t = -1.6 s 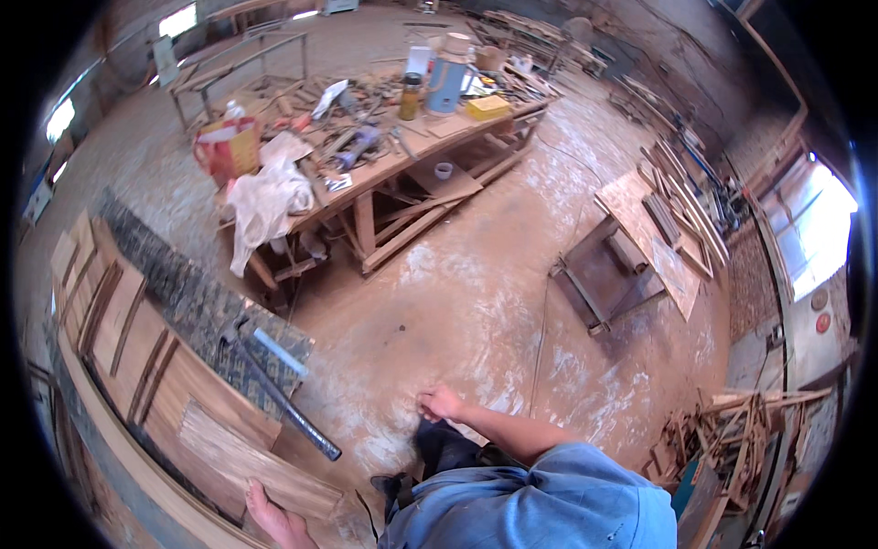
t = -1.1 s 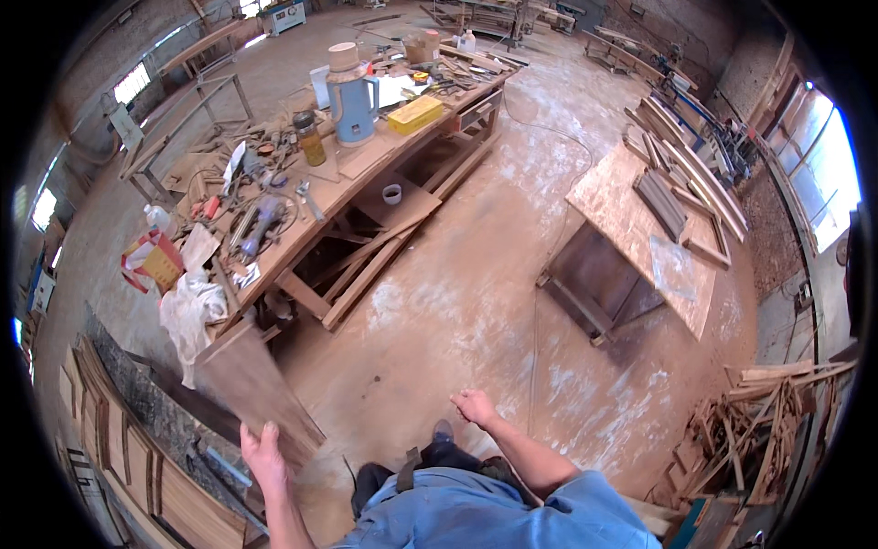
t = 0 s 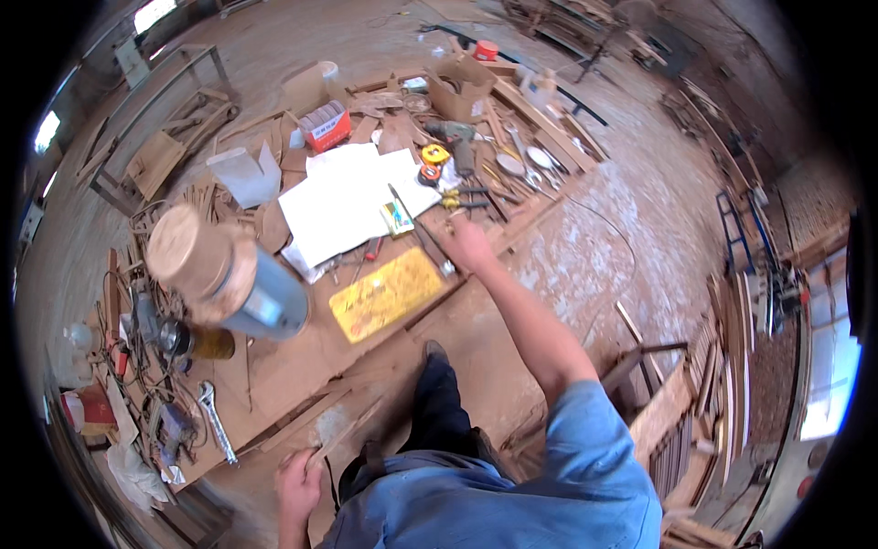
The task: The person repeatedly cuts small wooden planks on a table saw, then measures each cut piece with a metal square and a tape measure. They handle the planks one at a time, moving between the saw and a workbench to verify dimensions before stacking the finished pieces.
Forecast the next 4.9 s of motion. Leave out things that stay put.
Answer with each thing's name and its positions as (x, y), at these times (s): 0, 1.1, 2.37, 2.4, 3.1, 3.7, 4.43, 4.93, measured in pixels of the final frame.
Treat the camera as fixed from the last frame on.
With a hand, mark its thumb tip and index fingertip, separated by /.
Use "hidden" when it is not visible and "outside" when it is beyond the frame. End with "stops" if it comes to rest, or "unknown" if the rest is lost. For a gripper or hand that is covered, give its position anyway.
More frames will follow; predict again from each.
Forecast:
short brown wooden plank: (336, 425) (374, 393) outside outside outside outside stops
yellow tape measure: (435, 155) (423, 278) (441, 494) (441, 494) (418, 488) (425, 526) (421, 546) outside
left hand: (320, 467)/(314, 454) (385, 451)/(368, 436) outside outside outside outside outside outside
right hand: (437, 239)/(445, 224) (438, 255)/(404, 260) (425, 502)/(432, 494) (423, 502)/(431, 494) (383, 479)/(399, 476) (392, 517)/(404, 510) (389, 533)/(397, 524) (390, 536)/(394, 528)

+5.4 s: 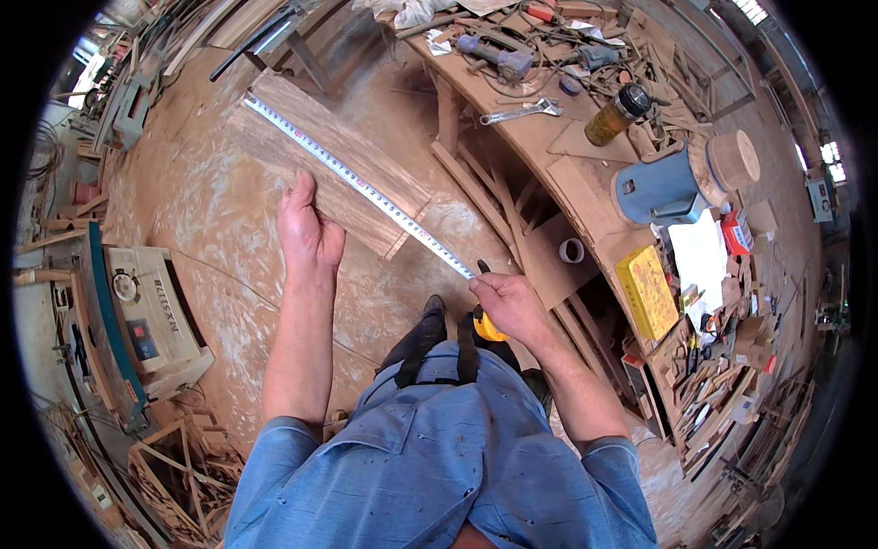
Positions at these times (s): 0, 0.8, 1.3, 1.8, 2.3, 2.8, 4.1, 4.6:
short brown wooden plank: (328, 165) (301, 166) (406, 186) (481, 193) (406, 218) (280, 353) hidden hidden
yellow tape measure: (488, 325) (493, 337) (599, 364) (675, 358) (689, 332) hidden hidden hidden
left hand: (296, 170)/(308, 156) (286, 168)/(304, 163) (392, 200)/(379, 188) (457, 205)/(446, 195) (387, 234)/(390, 229) (301, 345)/(298, 369) (231, 375)/(229, 387) (177, 263)/(182, 270)
right hand: (475, 285)/(473, 289) (456, 290)/(454, 298) (610, 344)/(598, 340) (672, 353)/(676, 349) (621, 274)/(612, 268) (360, 350)/(360, 335) (227, 193)/(238, 189) (184, 123)/(193, 124)

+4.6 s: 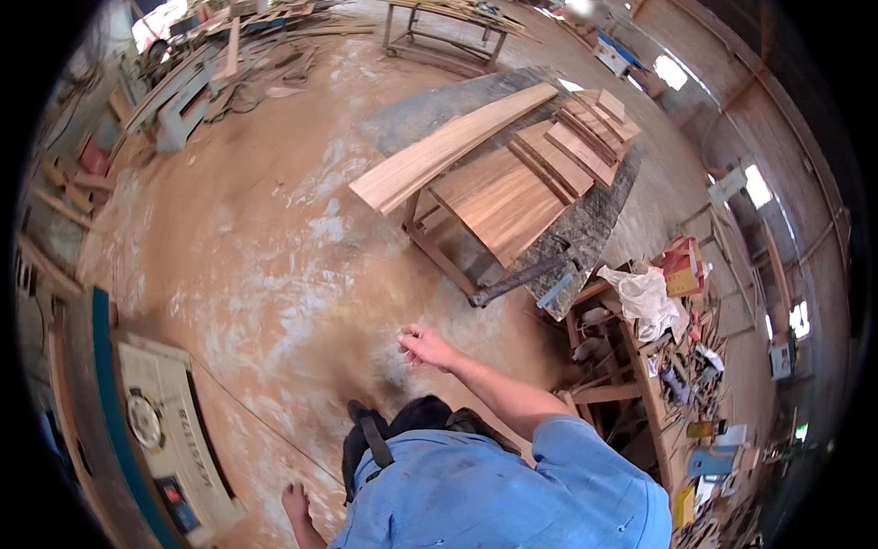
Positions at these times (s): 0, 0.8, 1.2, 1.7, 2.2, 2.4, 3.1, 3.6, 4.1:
stack of long pale boards: (453, 141) (428, 118) (399, 102) (406, 105) (422, 83) (422, 83) hidden hidden hidden
short pale wooden plank: hidden (447, 169) (447, 169) (443, 169) (430, 195) (369, 246) (147, 342) (90, 414) (81, 406)
left hand: (300, 481)/(296, 481) (328, 179)/(337, 187) (287, 149)/(292, 155) (290, 160)/(291, 168) (352, 142)/(374, 125) (356, 201)/(393, 201) (167, 313)/(148, 346) (102, 400)/(97, 420) (93, 390)/(90, 410)
right hand: (397, 337)/(396, 334) (371, 183)/(362, 187) (402, 185)/(396, 190) (418, 183)/(409, 188) (391, 222)/(397, 226) (324, 288)/(319, 293) (106, 343)/(117, 347) (82, 318)/(87, 323) (76, 387)/(77, 388)

